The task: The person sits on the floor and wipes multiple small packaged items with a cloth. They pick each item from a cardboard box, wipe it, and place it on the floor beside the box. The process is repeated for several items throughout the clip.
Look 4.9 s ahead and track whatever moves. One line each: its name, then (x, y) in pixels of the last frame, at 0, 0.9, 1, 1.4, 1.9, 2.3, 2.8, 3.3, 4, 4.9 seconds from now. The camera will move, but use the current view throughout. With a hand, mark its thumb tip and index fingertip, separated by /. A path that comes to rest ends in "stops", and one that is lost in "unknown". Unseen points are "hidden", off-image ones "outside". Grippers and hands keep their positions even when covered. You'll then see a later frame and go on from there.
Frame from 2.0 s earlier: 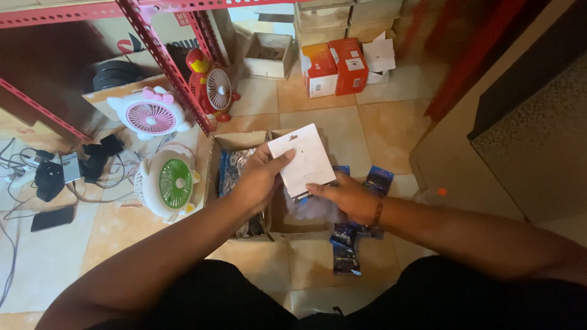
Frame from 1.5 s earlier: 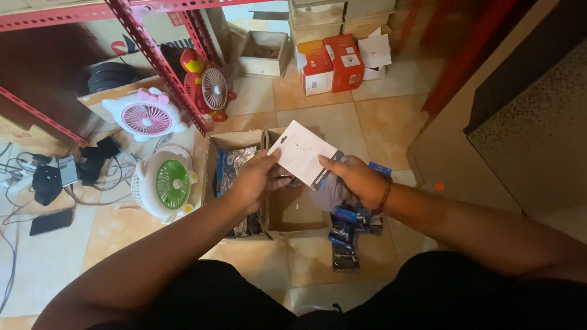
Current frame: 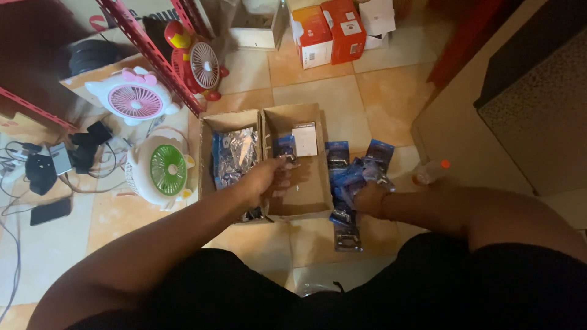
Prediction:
grey wiping cloth: (354, 192) (359, 196) (360, 194) (358, 193) (360, 190) (361, 186) (362, 182) (360, 146) (317, 162) (331, 169)
blue faucet blister pack with white back: (285, 148) (285, 148) (285, 148) (285, 148) (285, 148) (290, 142) (304, 149) (298, 156) (316, 180) (327, 188)
left hand: (285, 158)/(291, 168) (307, 170)/(301, 163) (305, 168)/(301, 162) (303, 169)/(303, 166) (293, 163)/(287, 158) (284, 165)/(283, 163) (290, 160)/(293, 147) (286, 159)/(287, 157) (309, 176)/(315, 154) (323, 203)/(343, 162)
right hand: (357, 197)/(364, 202) (366, 210)/(375, 204) (367, 209)/(375, 203) (369, 209)/(374, 202) (371, 206)/(374, 201) (371, 205)/(374, 198) (362, 184)/(373, 182) (361, 127)/(360, 126) (321, 204)/(305, 170) (318, 176)/(335, 166)

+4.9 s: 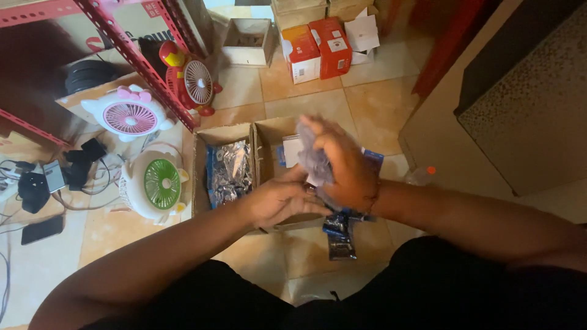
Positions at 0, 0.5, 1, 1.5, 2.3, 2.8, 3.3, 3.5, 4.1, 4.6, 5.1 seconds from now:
grey wiping cloth: (314, 158) (324, 173) (316, 175) (321, 165) (314, 185) (321, 172) (346, 152) (368, 122) (320, 192) (312, 207) (268, 177)
blue faucet blister pack with white back: (312, 179) (311, 162) (320, 152) (316, 172) (317, 155) (313, 179) (308, 160) (312, 153) (292, 172) (298, 176) (292, 175)
left hand: (309, 194)/(327, 157) (295, 181)/(305, 145) (300, 185)/(315, 153) (298, 191)/(310, 148) (291, 189)/(305, 160) (298, 195)/(312, 150) (288, 186)/(300, 138) (291, 180)/(298, 135) (250, 129)/(309, 148) (273, 142)/(308, 160) (258, 129)/(295, 157)
right hand: (302, 164)/(317, 155) (321, 188)/(311, 160) (303, 188)/(283, 173) (316, 181)/(305, 139) (306, 204)/(287, 176) (312, 177)/(301, 146) (329, 152)/(324, 136) (350, 108)/(347, 107) (302, 192)/(292, 185) (304, 200)/(288, 191) (299, 224)/(285, 199)

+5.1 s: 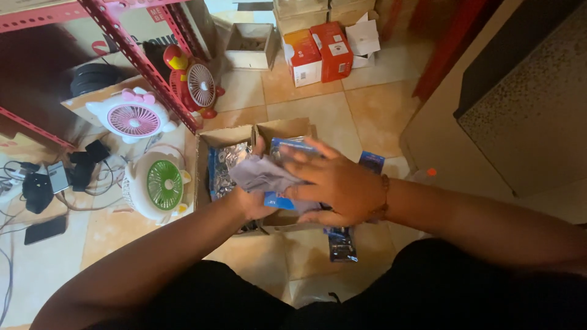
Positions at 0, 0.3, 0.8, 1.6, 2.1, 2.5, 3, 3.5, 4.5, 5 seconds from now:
grey wiping cloth: (268, 177) (263, 176) (312, 149) (284, 165) (310, 146) (326, 165) (326, 205) (346, 184) (379, 237) (385, 246)
blue faucet blister pack with white back: (292, 174) (302, 184) (295, 175) (300, 178) (298, 180) (294, 168) (289, 155) (333, 147) (349, 182) (349, 182)
left hand: (258, 129)/(294, 157) (289, 151)/(318, 168) (273, 141)/(308, 157) (279, 144)/(312, 176) (285, 152)/(315, 170) (284, 160)/(303, 159) (291, 166)/(291, 148) (292, 177)/(284, 169) (291, 191)/(298, 189) (297, 158)/(288, 150)
right hand: (298, 223)/(285, 198) (291, 203)/(272, 186) (316, 158)/(309, 143) (291, 189)/(286, 175) (319, 157)/(312, 142) (332, 166)/(323, 155) (312, 185)/(319, 198) (357, 189)/(348, 174) (371, 225)/(375, 225) (383, 234)/(387, 234)

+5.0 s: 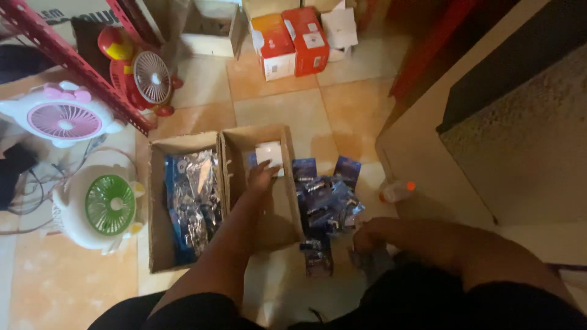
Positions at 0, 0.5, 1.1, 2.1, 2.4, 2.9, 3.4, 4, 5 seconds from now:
grey wiping cloth: (371, 261) (379, 255) (377, 255) (365, 217) (352, 208) (329, 184) (268, 247) (261, 237) (304, 194)
blue faucet blister pack with white back: (270, 158) (276, 158) (284, 162) (284, 179) (274, 233) (259, 252) (269, 279) (273, 293) (269, 243)
left hand: (279, 171)/(269, 161) (284, 149)/(273, 151) (285, 156)/(285, 160) (273, 184)/(269, 180) (270, 192)/(268, 199) (238, 186)/(255, 190) (246, 195)/(271, 199) (255, 196)/(278, 212) (250, 202)/(259, 191)
right hand: (369, 248)/(374, 248) (376, 254)/(383, 250) (380, 256)/(382, 248) (359, 210)/(360, 207) (352, 188)/(350, 197) (340, 190)/(320, 149) (279, 274)/(254, 229) (265, 256)/(261, 233) (312, 193)/(314, 186)

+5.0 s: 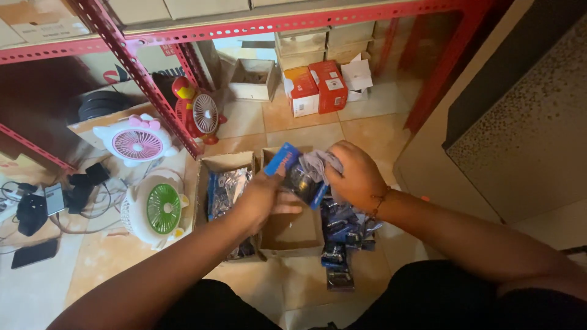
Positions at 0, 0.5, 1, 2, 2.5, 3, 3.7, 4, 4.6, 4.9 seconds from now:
grey wiping cloth: (321, 167) (303, 189) (342, 185) (272, 229) (288, 180) (288, 207) (309, 176) (297, 199) (331, 226) (344, 226)
blue faucet blister pack with white back: (297, 176) (308, 201) (310, 172) (301, 206) (303, 216) (290, 197) (283, 186) (277, 188) (282, 198) (299, 187)
left hand: (280, 174)/(287, 171) (303, 205)/(312, 194) (288, 179)/(295, 166) (257, 161)/(306, 187) (265, 164)/(315, 182) (255, 160)/(299, 181) (266, 160)/(299, 169) (259, 164)/(288, 172) (284, 165)/(275, 175) (281, 162)/(288, 180)
right hand: (327, 165)/(329, 161) (312, 191)/(298, 172) (337, 170)/(325, 153) (289, 250)/(260, 237) (306, 187)/(283, 170) (294, 227)/(281, 211) (319, 197)/(302, 195) (307, 227)/(296, 225) (304, 219)/(310, 210) (321, 209)/(324, 210)

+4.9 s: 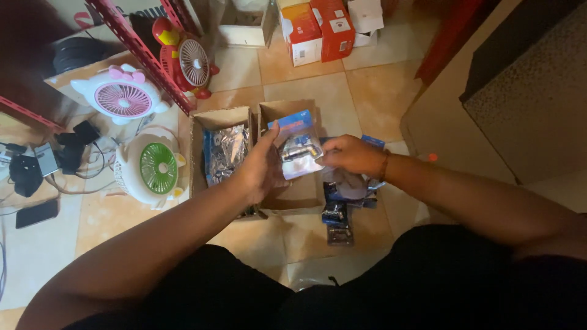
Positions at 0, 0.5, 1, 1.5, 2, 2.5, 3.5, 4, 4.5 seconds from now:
grey wiping cloth: (347, 183) (368, 175) (371, 195) (372, 205) (366, 207) (377, 206) (370, 207) (355, 179) (333, 128)
blue faucet blister pack with white back: (298, 145) (340, 139) (342, 175) (339, 177) (339, 177) hidden hidden hidden hidden
blue faucet blister pack with white back: (297, 136) (297, 136) (297, 136) (297, 136) (297, 136) (297, 136) (302, 125) (294, 123) (279, 130)
left hand: (276, 116)/(286, 136) (290, 137)/(287, 149) (300, 149)/(297, 161) (300, 171)/(301, 180) (303, 166)/(296, 166) (301, 127)/(310, 129) (298, 121)/(297, 127) (284, 109)/(286, 115) (256, 105)/(274, 111)
right hand: (322, 166)/(326, 167) (355, 157)/(354, 156) (357, 186)/(357, 185) (364, 192)/(363, 192) (350, 201)/(351, 200) (364, 204)/(362, 202) (360, 198)/(361, 201) (371, 183)/(354, 175) (336, 126)/(335, 107)

